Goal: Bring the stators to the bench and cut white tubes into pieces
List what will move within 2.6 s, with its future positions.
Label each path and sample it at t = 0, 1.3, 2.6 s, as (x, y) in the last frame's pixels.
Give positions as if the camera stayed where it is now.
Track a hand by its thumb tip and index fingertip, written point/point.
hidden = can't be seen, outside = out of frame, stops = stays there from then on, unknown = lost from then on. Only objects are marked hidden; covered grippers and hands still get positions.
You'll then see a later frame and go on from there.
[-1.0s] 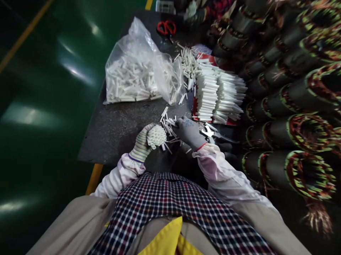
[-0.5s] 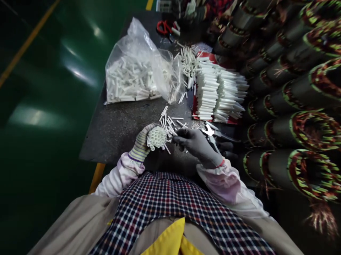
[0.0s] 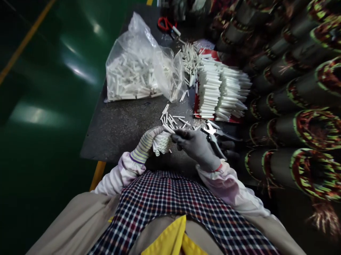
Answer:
thin white tube pieces: (169, 129) (152, 118) (150, 119)
right hand: (172, 135)/(172, 137) (168, 110)/(165, 111) (165, 137)/(166, 136)

